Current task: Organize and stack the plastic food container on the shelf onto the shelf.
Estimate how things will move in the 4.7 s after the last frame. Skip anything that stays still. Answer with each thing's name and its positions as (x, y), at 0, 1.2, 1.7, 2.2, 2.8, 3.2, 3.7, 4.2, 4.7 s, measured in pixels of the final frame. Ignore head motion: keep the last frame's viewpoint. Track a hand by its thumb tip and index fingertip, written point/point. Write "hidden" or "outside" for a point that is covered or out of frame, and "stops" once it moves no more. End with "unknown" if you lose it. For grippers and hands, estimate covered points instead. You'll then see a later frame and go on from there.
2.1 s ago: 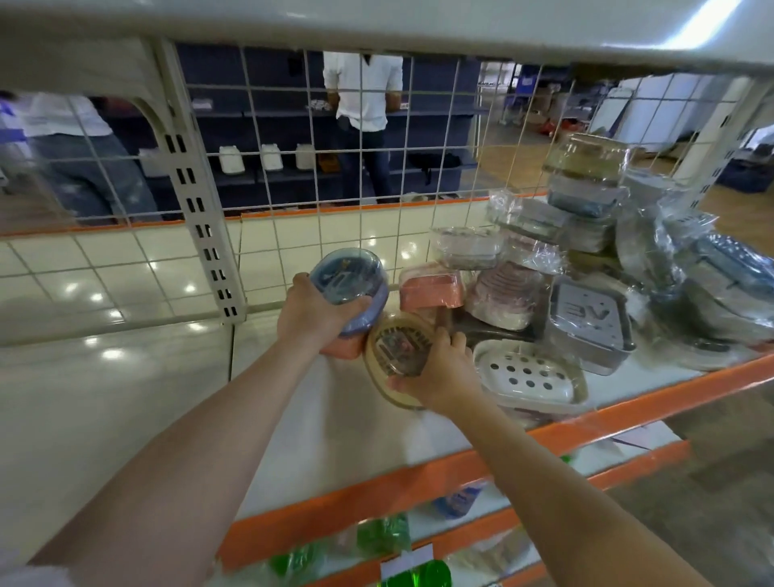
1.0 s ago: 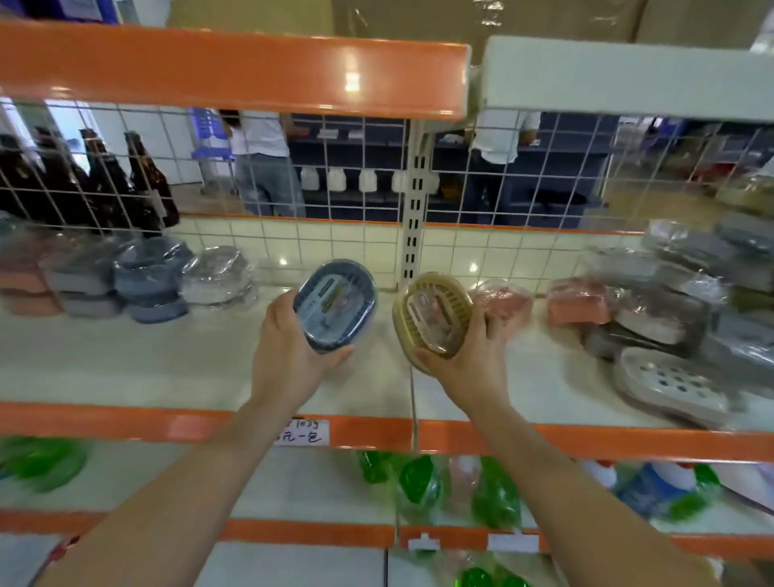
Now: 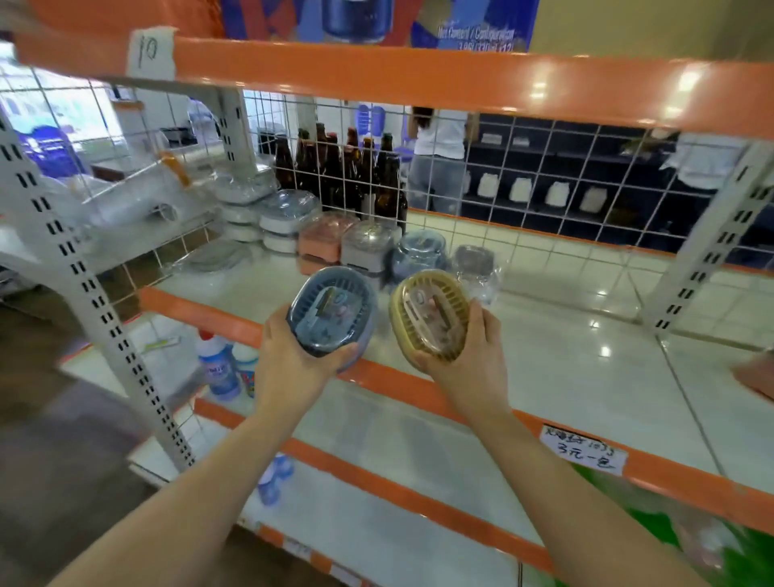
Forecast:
blue oval plastic container: (333, 313) (403, 222) (369, 281) (391, 323) stops
yellow oval plastic container: (431, 317) (483, 255) (456, 274) (461, 298) (462, 300) (462, 296) (454, 293) (514, 320) (523, 338)
left hand: (354, 347)/(297, 308) (418, 245)/(383, 216) (377, 303)/(351, 276) (391, 347)/(370, 299) (395, 335)/(392, 291) (384, 336)/(391, 299) (377, 340)/(382, 299) (427, 317)/(435, 292) (471, 305)/(481, 262)
right hand: (411, 349)/(469, 293) (459, 275)/(525, 241) (432, 295)/(497, 265) (437, 316)/(501, 286) (439, 317)/(504, 287) (439, 314)/(501, 282) (434, 311)/(494, 275) (491, 332)/(551, 302) (517, 345)/(537, 330)

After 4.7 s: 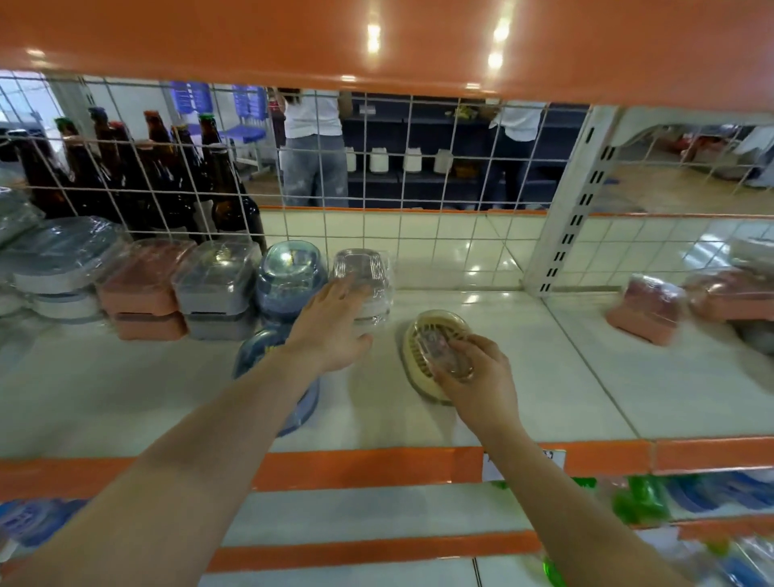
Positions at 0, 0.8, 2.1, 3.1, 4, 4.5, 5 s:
yellow oval plastic container: (437, 352) (420, 305) stops
left hand: (370, 331)/(369, 275) (373, 316)/(376, 271) (297, 377)/(292, 358) (519, 386)/(514, 356) (745, 329)/(747, 314) outside/(743, 256) outside/(735, 247)
right hand: (433, 365)/(448, 339) (415, 319)/(424, 288) (425, 379)/(431, 343) (649, 418)/(651, 379) outside outside outside

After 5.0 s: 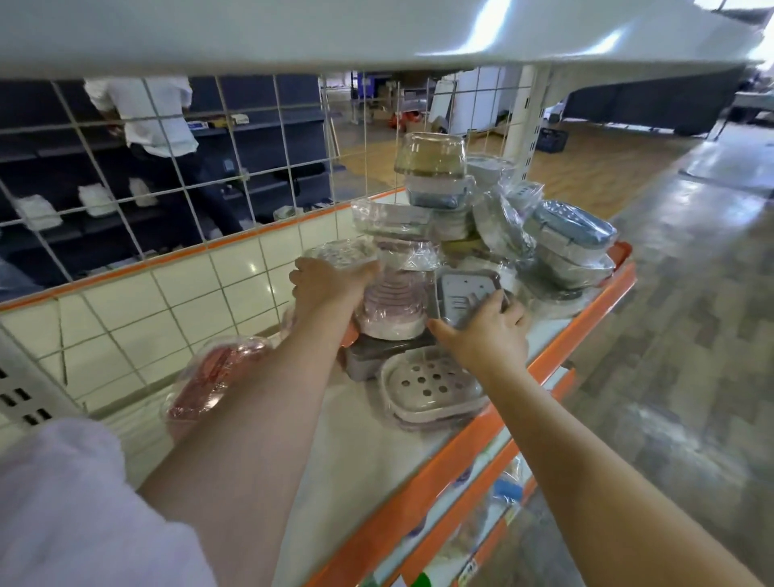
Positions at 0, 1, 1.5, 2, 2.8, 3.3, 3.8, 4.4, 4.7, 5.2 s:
gray rectangular plastic container: (468, 299) (440, 287) (443, 294) (413, 319) (55, 555) outside hidden hidden hidden hidden
white container with clear ribbed lid: (342, 257) (335, 267) (325, 268) (273, 316) outside hidden hidden hidden hidden hidden
left hand: (386, 256)/(305, 265) (375, 279)/(291, 263) (365, 284)/(291, 274) (296, 317)/(247, 329) outside unknown
right hand: (428, 314)/(503, 283) (413, 315)/(475, 283) (409, 333)/(459, 319) (391, 356)/(431, 370) outside/(90, 502) unknown

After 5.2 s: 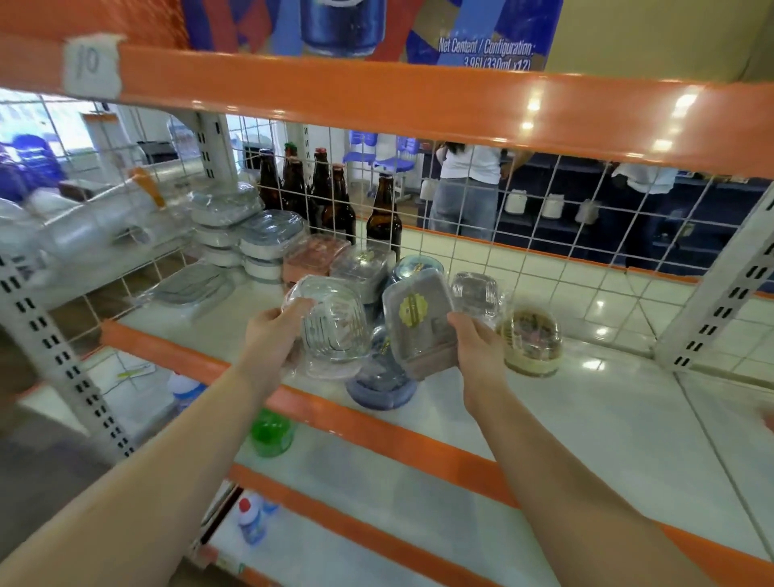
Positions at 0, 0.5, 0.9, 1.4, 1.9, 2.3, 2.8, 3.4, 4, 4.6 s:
gray rectangular plastic container: (422, 322) (380, 314) (342, 311) (323, 334) (327, 343) (333, 336) (321, 333) (329, 334) stops
white container with clear ribbed lid: (328, 323) (269, 322) (239, 301) (241, 303) (241, 311) (241, 315) (255, 302) (272, 297) (278, 285) (238, 278)
left hand: (313, 299)/(302, 320) (256, 297)/(243, 319) (223, 272)/(206, 293) (216, 275)/(198, 288) (214, 282)/(195, 293) (217, 286)/(190, 298) (219, 272)/(211, 287) (205, 276)/(208, 280) (195, 283)/(200, 281) (142, 259)/(145, 254)
right hand: (450, 316)/(439, 324) (398, 298)/(399, 308) (335, 293)/(353, 289) (305, 330)/(336, 315) (286, 348)/(313, 324) (292, 339)/(318, 314) (284, 310)/(312, 296) (248, 294)/(281, 288) (260, 286)/(284, 273) (221, 271)/(240, 276)

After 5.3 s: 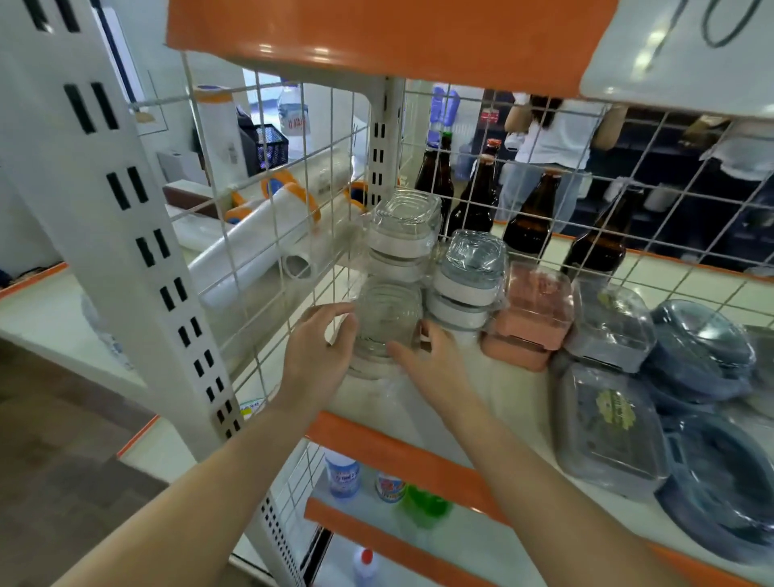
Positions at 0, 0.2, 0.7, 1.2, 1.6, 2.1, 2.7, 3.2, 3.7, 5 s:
white container with clear ribbed lid: (388, 320) (383, 321) (379, 318) (350, 314) stops
left hand: (349, 312)/(354, 301) (349, 313)/(355, 303) (345, 303)/(350, 300) (431, 306)/(432, 288) (659, 412)/(657, 383) outside outside outside outside outside
right hand: (379, 342)/(397, 319) (371, 361)/(399, 305) (364, 344)/(392, 306) (476, 368)/(487, 340) outside outside outside outside outside outside

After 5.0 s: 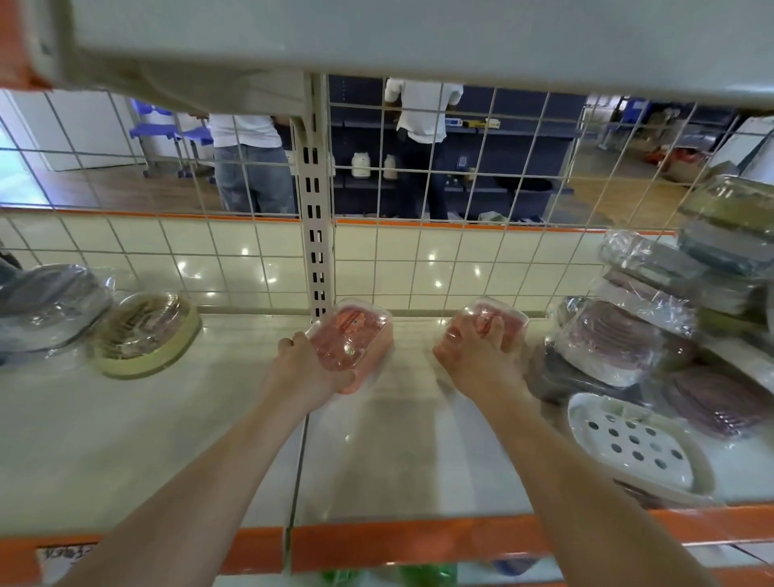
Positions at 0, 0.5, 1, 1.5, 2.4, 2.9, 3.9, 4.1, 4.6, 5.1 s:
pink rectangular plastic container: (351, 343) (344, 350) (346, 346) (315, 331) outside outside outside outside outside outside
pink rectangular plastic container: (486, 333) (431, 355) (440, 348) (424, 331) (171, 373) outside outside outside outside outside
left hand: (353, 373)/(310, 342) (363, 377)/(298, 352) (371, 356)/(304, 338) (348, 352)/(266, 328) outside outside outside outside outside outside
right hand: (430, 339)/(443, 326) (407, 377)/(423, 351) (400, 367)/(453, 332) (395, 364)/(448, 305) (61, 465)/(149, 351) outside outside outside outside outside

